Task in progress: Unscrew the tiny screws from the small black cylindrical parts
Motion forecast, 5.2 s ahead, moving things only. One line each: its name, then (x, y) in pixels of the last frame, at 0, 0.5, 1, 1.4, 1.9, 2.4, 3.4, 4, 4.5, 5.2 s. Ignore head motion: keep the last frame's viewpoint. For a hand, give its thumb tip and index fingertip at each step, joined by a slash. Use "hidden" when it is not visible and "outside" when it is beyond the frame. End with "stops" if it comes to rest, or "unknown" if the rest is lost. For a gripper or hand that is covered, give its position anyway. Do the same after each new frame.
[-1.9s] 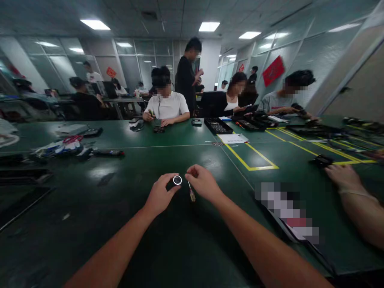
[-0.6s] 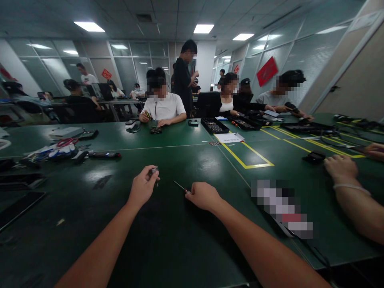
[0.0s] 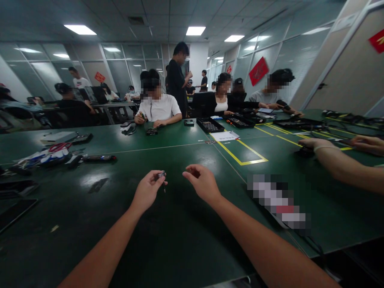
small red-handled screwdriver: (186, 180) (191, 170) (189, 175) (187, 179) (185, 183) (186, 181) (188, 181) stops
black cylinder with silver rim: (161, 175) (171, 183) (175, 187) (175, 189) (173, 187) (174, 184) (175, 187) stops
left hand: (165, 176)/(164, 173) (175, 188)/(177, 181) (179, 194)/(178, 179) (180, 194)/(182, 182) (178, 191)/(178, 181) (177, 190)/(177, 183) (178, 191)/(180, 184) (179, 193)/(180, 186) (180, 195)/(180, 189) (179, 193)/(179, 181)
right hand: (184, 173)/(185, 170) (200, 161)/(198, 157) (194, 169)/(191, 162) (192, 174)/(186, 171) (188, 182)/(186, 182) (192, 181)/(188, 176) (191, 177)/(191, 178) (194, 177)/(191, 176) (195, 178)/(191, 171) (191, 180)/(189, 181)

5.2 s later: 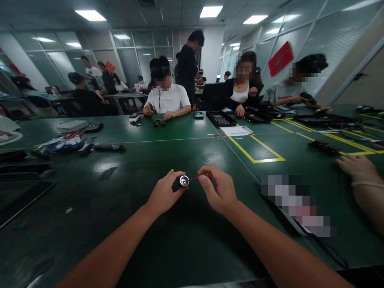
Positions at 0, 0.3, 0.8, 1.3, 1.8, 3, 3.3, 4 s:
small red-handled screwdriver: (196, 178) (194, 176) (195, 174) (190, 173) (194, 175) (200, 168) (197, 169) (195, 173)
right hand: (200, 176)/(198, 176) (200, 175)/(195, 170) (200, 171)/(197, 170) (192, 165)/(191, 171) (199, 169)/(194, 170) (209, 158)/(206, 161) (205, 165)/(201, 164) (201, 169)/(196, 166)

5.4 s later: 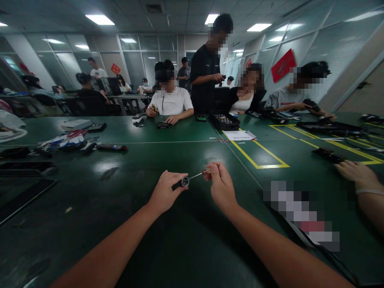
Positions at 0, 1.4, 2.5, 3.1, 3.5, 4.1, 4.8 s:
small red-handled screwdriver: (202, 173) (199, 177) (199, 176) (197, 178) stops
right hand: (212, 164)/(207, 167) (206, 170)/(201, 170) (202, 169)/(201, 175) (201, 175)/(198, 177) (203, 171)/(197, 168) (201, 176)/(198, 171) (200, 173)/(197, 179)

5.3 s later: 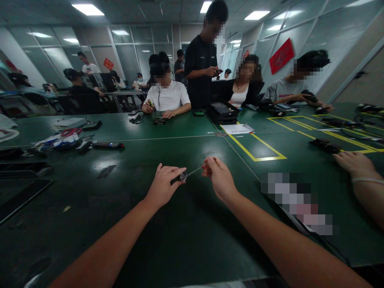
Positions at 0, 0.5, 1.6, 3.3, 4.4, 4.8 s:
small red-handled screwdriver: (201, 167) (204, 161) (206, 158) (203, 161) stops
small round metal insert: (184, 177) (193, 180) hidden hidden hidden hidden
left hand: (181, 179)/(185, 169) (181, 179)/(182, 173) (191, 180)/(189, 177) unknown
right hand: (208, 156)/(205, 163) (210, 155)/(208, 157) (212, 155)/(209, 154) (208, 158)/(204, 158) stops

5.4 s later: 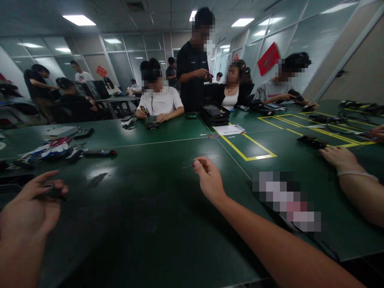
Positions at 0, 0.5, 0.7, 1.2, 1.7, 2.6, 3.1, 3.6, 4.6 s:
small red-handled screwdriver: (192, 166) (193, 175) (191, 172) (184, 173) (183, 175) (184, 176) (181, 179) (180, 179) (188, 172)
black cylinder with silver rim: (53, 193) (157, 173) (162, 179) (165, 180) stops
small round metal insert: hidden (158, 171) (164, 178) (168, 179) (169, 180) (170, 181) (169, 181) (168, 180) (171, 181)
left hand: (65, 184)/(66, 172) (160, 178)/(159, 167) (165, 183)/(166, 175) (168, 185)/(170, 173) (169, 187)/(173, 174) stops
right hand: (195, 161)/(193, 162) (194, 163)/(194, 170) (195, 163)/(192, 165) (190, 170)/(187, 168) (187, 172)/(185, 172) (189, 170)/(186, 163) (186, 175)/(182, 173) (183, 176)/(181, 179) (195, 165)/(192, 168)

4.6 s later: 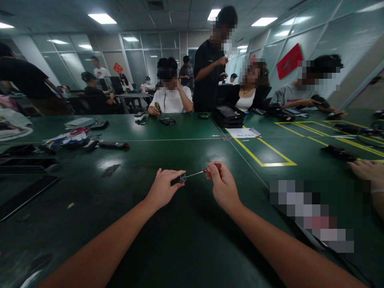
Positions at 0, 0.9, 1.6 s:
small red-handled screwdriver: (203, 171) (207, 170) (212, 166)
black cylinder with silver rim: (179, 179) (178, 175) (192, 181)
small round metal insert: (183, 178) (194, 184) hidden
left hand: (181, 183)/(186, 172) (182, 178)/(183, 168) (197, 185)/(199, 180)
right hand: (211, 165)/(207, 167) (214, 165)/(211, 167) (221, 163)/(217, 163)

